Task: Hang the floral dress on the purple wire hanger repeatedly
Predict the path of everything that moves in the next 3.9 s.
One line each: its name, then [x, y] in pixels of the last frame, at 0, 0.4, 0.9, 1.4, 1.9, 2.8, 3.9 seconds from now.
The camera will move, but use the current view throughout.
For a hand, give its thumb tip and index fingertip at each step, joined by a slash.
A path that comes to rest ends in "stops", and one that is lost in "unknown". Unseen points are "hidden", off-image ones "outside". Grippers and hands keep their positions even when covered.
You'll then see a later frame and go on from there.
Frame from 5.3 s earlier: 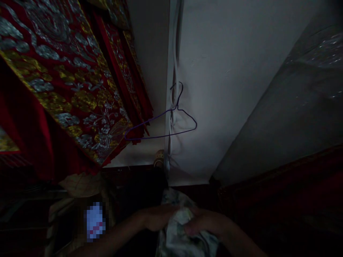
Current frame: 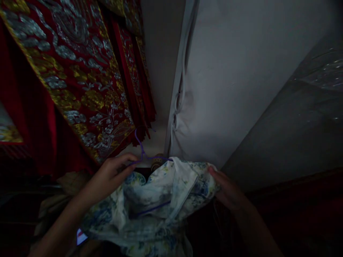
white dress with blue floral print: [161, 218] [176, 181] [177, 182] [162, 179] [167, 184] [171, 176] [172, 187]
purple wire hanger: [147, 164] [167, 121] [178, 126] [182, 128] stops
left hand: [137, 167]/[140, 164] [139, 166]/[143, 161] [163, 155]/[162, 157] [168, 183]/[164, 187] [161, 186]/[166, 186] [169, 193]/[171, 194] [128, 165]/[130, 168]
right hand: [207, 166]/[200, 173] [215, 132]/[214, 131] [222, 151]/[218, 149] [174, 183]/[166, 184] [174, 187]/[172, 201] [184, 130]/[184, 140] [167, 188]/[167, 204]

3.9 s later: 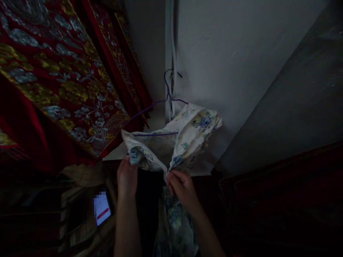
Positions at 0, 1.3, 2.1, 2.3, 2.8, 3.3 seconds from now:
white dress with blue floral print: [173, 171] [180, 192] [179, 210] [180, 182] [173, 172] [176, 167]
left hand: [128, 155]/[131, 158] [183, 216]/[186, 193] unknown
right hand: [166, 173]/[168, 187] [210, 156]/[175, 156] [182, 221]/[187, 222] [196, 148]/[190, 146] [198, 129]/[195, 131] [202, 130]/[201, 133]

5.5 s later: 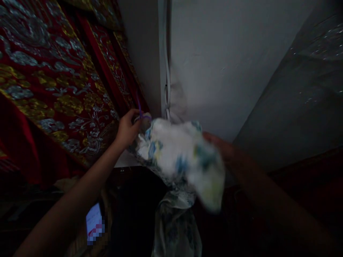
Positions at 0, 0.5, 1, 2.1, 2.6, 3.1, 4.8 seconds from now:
white dress with blue floral print: [180, 175] [143, 218] [170, 179] [164, 188] [165, 187] [172, 184] [165, 186]
purple wire hanger: [141, 116] [110, 155] [185, 120] [169, 123] stops
left hand: [143, 117]/[144, 113] [152, 119]/[158, 121] [134, 143]/[149, 149] [156, 196]/[159, 191] [146, 193]/[139, 185] [176, 202]/[179, 200] [102, 131]/[111, 134]
right hand: [191, 146]/[186, 149] [163, 165]/[157, 136] [202, 148]/[208, 130] [174, 190]/[172, 205] [182, 188]/[184, 203] [176, 190]/[177, 203] [173, 169]/[172, 180]

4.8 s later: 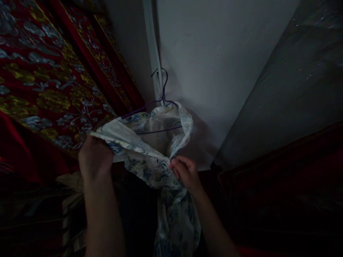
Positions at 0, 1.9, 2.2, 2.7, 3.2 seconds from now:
white dress with blue floral print: [163, 175] [177, 178] [171, 171] [176, 170] [173, 172]
left hand: [96, 127]/[106, 129] [146, 174]/[149, 171] [138, 165]/[145, 160] [128, 152]/[136, 152] [118, 146]/[124, 147]

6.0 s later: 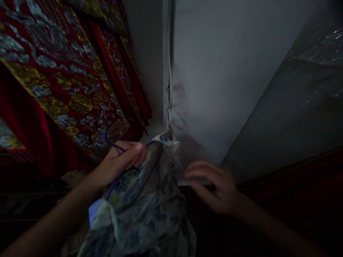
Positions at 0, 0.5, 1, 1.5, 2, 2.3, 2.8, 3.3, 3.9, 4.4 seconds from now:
white dress with blue floral print: [150, 211] [149, 211] [169, 167] [172, 176] [156, 176] [158, 175] [171, 173] [169, 172] [170, 171] [163, 169]
purple wire hanger: [129, 158] [135, 162] [165, 96] [165, 120] stops
left hand: [143, 143]/[127, 170] [130, 137]/[136, 148] [114, 149]/[130, 148] [146, 177]/[148, 175] [141, 194]/[143, 193] [144, 190]/[136, 184] [166, 186]/[168, 186] [169, 188]/[170, 195] [164, 157]/[163, 146] [112, 124]/[114, 126]
right hand: [191, 183]/[182, 174] [193, 138]/[192, 143] [227, 95]/[230, 91] [228, 148]/[234, 146] [164, 168]/[167, 177] [170, 181]/[169, 192] [168, 181]/[169, 193] [167, 146]/[168, 155] [172, 136]/[171, 144] [168, 156]/[171, 166]

